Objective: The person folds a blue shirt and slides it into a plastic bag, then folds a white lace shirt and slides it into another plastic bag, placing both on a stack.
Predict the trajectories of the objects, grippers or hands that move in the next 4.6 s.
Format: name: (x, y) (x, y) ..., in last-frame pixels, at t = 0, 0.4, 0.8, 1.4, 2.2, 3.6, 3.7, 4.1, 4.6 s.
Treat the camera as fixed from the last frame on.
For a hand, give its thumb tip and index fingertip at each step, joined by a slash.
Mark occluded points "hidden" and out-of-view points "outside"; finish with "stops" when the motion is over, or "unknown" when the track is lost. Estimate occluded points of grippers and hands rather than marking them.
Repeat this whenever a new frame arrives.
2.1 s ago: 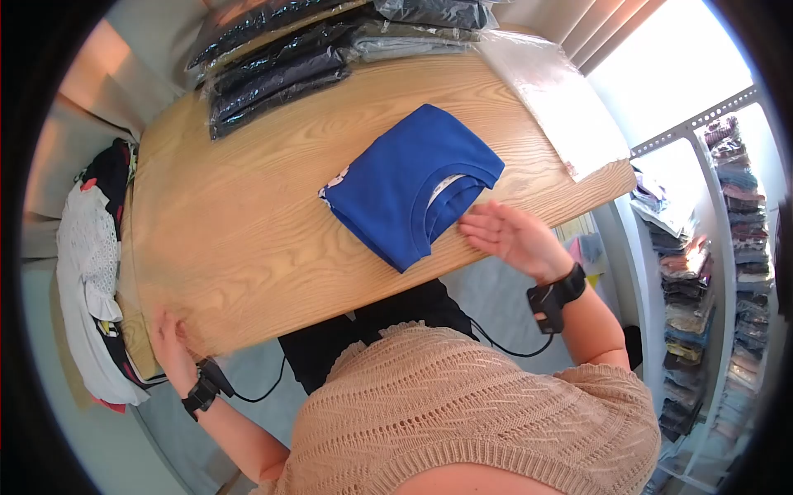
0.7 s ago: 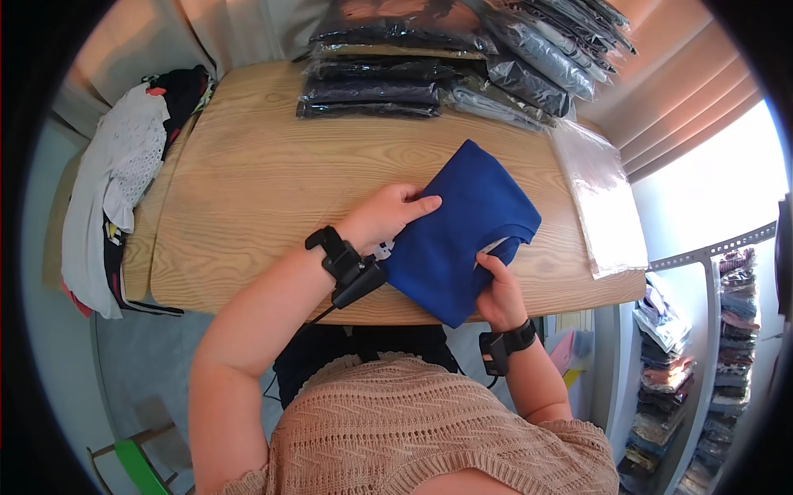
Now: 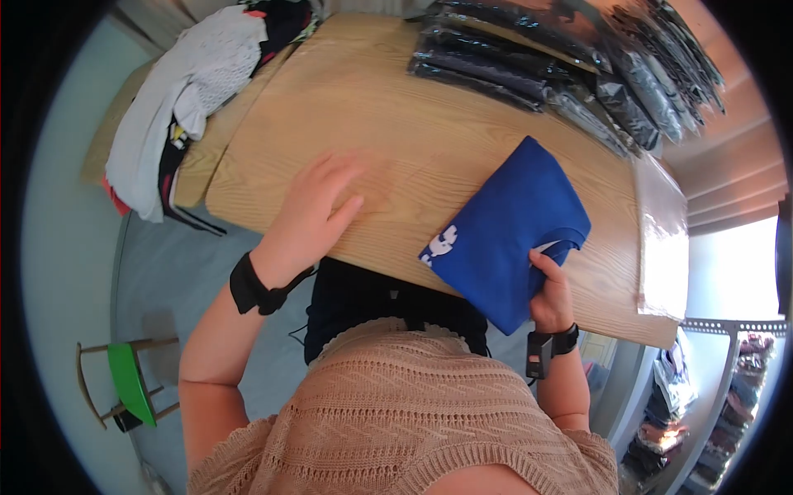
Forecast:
blue shirt: (508, 235) (447, 236) (435, 236) (380, 229) (342, 181) (272, 108) (262, 111) (219, 125) (259, 115)
clear plastic bag: (335, 124) (335, 124) (335, 124) (349, 127) (320, 165) (276, 153) (275, 156) (254, 170) (296, 161)
left hand: (363, 207)/(364, 172) (335, 246)/(327, 207) (323, 235)/(311, 200) (296, 234)/(304, 183) (374, 314)/(385, 291) (334, 295)/(342, 267) (334, 296)/(342, 269) (230, 287)/(231, 277) (234, 196)/(242, 211)
right hand: (530, 254)/(519, 236) (482, 250)/(470, 230) (472, 246)/(458, 230) (415, 219)/(404, 213) (377, 182)/(362, 175) (278, 112)/(270, 112) (270, 109)/(263, 111) (344, 266)/(308, 259) (369, 117)/(375, 131)

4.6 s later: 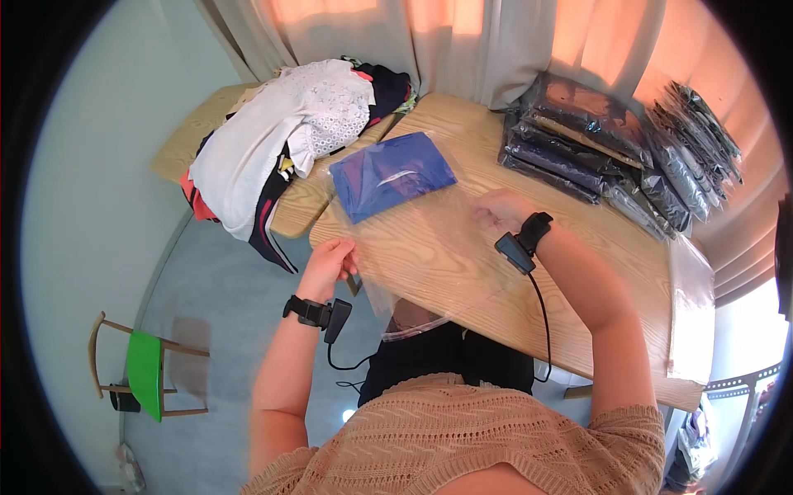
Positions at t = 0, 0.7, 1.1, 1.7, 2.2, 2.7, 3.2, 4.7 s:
blue shirt: (392, 176) (415, 210) (414, 209) (485, 265) (529, 274) (522, 284) stops
clear plastic bag: (415, 223) (435, 266) (426, 248) (490, 236) (528, 269) (521, 281) stops
left hand: (350, 238)/(354, 253) (351, 285)/(366, 261) (349, 263)/(358, 251) (393, 157)/(404, 171) (457, 276)/(460, 293) (450, 262)/(449, 292) (449, 259)/(444, 285) (521, 314)/(544, 277)
right hand: (470, 197)/(473, 210) (516, 266)/(504, 222) (496, 245)/(484, 213) (604, 197)/(584, 201) (601, 307)/(586, 318) (592, 325)/(576, 338) (599, 323)/(580, 338) (545, 303)/(550, 278)

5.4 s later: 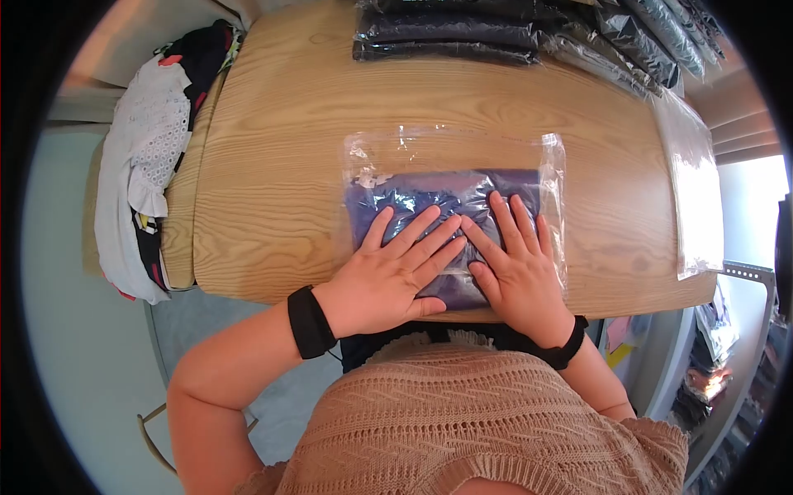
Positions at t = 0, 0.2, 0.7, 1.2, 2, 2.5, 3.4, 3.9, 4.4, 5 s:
blue shirt: (446, 229) (446, 229) (446, 229) (451, 230) (435, 192) (441, 198) (446, 186) outside outside outside
clear plastic bag: (451, 213) (451, 213) (451, 213) (447, 219) (433, 205) (439, 209) (452, 199) outside outside outside
right hand: (475, 265)/(467, 220) (474, 265)/(468, 220) (508, 295)/(504, 265) (541, 311)/(544, 281) (556, 169)/(542, 177) (567, 209)/(543, 224) (505, 229)/(481, 225) outside outside outside

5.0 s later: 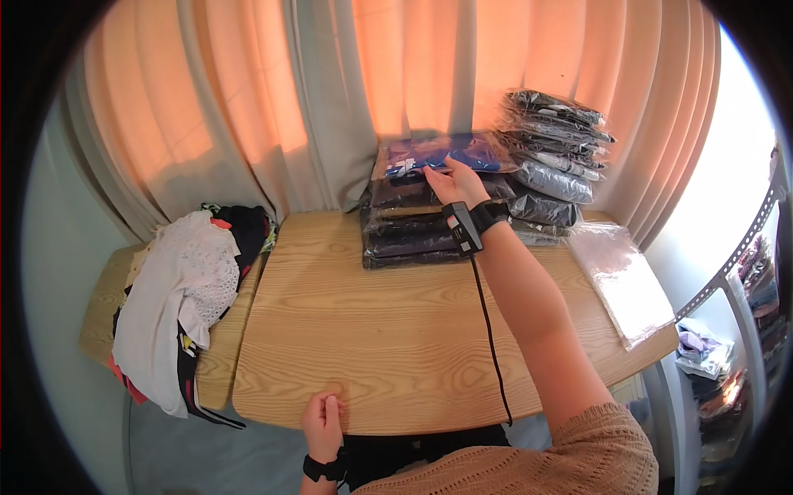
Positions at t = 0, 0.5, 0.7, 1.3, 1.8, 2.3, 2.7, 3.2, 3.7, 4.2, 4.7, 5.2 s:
white lace shirt: (167, 297) (167, 297) (167, 297) (168, 303) (187, 332) (343, 385) (364, 381) (476, 367) (503, 354) (491, 362) (443, 353) (437, 363)
left hand: (330, 397)/(335, 397) (329, 398)/(332, 397) (297, 389)/(308, 390) (205, 325)/(205, 318) (278, 327)/(282, 301) (319, 388)/(324, 374) (311, 346)/(295, 318) (525, 336)/(519, 296) (554, 292)/(557, 277) (366, 350)/(363, 341) (307, 255)/(299, 242) (286, 437)/(284, 435)
right hand: (448, 155)/(438, 165) (421, 276)/(411, 276) (435, 319)/(430, 320) (441, 308)/(434, 308) (433, 318)/(423, 321) (403, 361)/(391, 369) (441, 366)/(430, 361) (575, 389)/(569, 374) (590, 379)/(584, 368) (589, 375)/(586, 365) (570, 368)/(566, 357) (578, 400)/(588, 389)

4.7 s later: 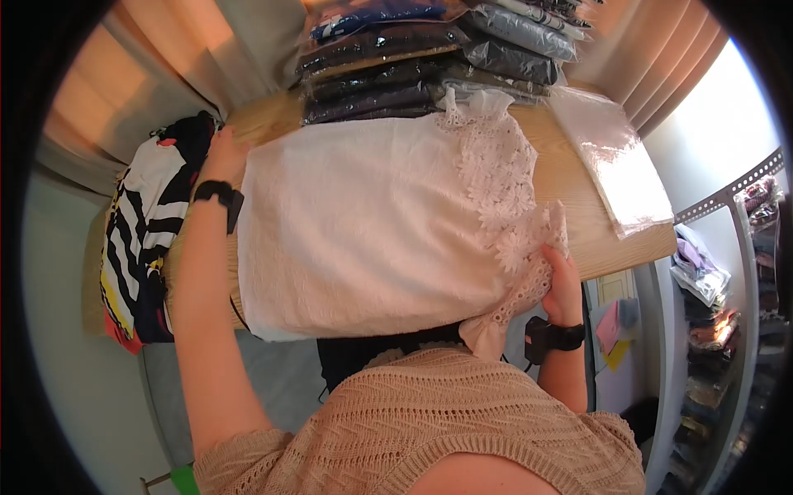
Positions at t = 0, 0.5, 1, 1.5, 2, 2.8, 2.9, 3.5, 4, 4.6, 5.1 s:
white lace shirt: (396, 223) (391, 235) (391, 235) (387, 274) (384, 246) (404, 231) (402, 232) (423, 232) (429, 230) (396, 191) (398, 196)
left hand: (240, 142)/(231, 131) (244, 340)/(244, 338) (288, 326)/(288, 319) (234, 347)/(242, 333) (202, 308)/(210, 287) (253, 297)/(251, 275) (257, 305)/(255, 282) (284, 302)/(276, 269) (264, 239)/(263, 195) (287, 222)/(275, 186) (278, 218)/(267, 186)
right hand: (546, 246)/(541, 231) (557, 289)/(570, 277) (558, 288)/(552, 279) (557, 298)/(544, 285) (599, 274)/(585, 252) (550, 180)/(553, 173) (555, 191)/(561, 193) (585, 227)/(589, 212) (563, 194)/(574, 189) (520, 104)/(527, 88) (549, 198)/(563, 185)

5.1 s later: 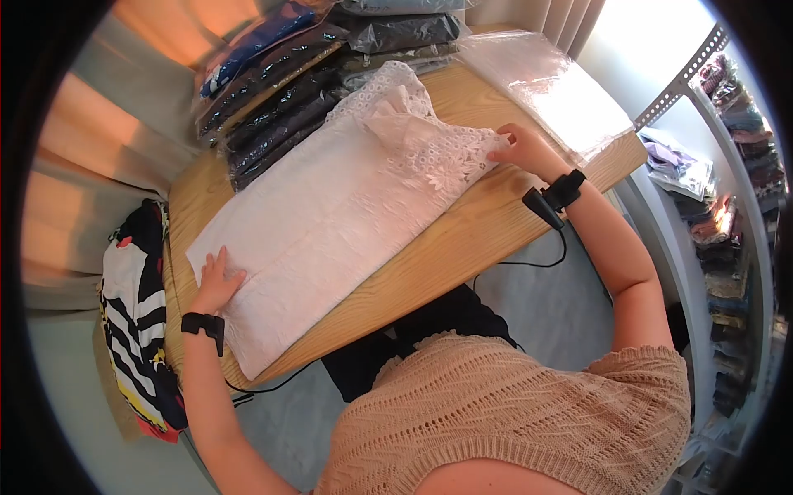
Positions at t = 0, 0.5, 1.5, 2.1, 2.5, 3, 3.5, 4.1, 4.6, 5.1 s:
white lace shirt: (341, 210) (339, 214) (354, 222) (352, 223) (356, 224) (351, 224) (336, 228) (319, 234) (320, 254) (334, 247)
left hand: (242, 275)/(222, 249) (236, 327)/(227, 305) (223, 307)/(223, 309) (221, 309)/(214, 297) (225, 318)/(210, 293) (226, 320)/(211, 293) (196, 261)/(188, 240) (196, 250)/(196, 240) (216, 341)/(208, 320) (233, 319)/(233, 304)
right hand: (490, 155)/(501, 136) (486, 147)/(484, 148) (475, 149)/(485, 146) (500, 137)/(504, 142) (522, 171)/(525, 159) (482, 232)/(459, 208) (378, 92)/(380, 74) (380, 92)/(376, 79) (463, 142)/(449, 127) (415, 134)/(390, 130)

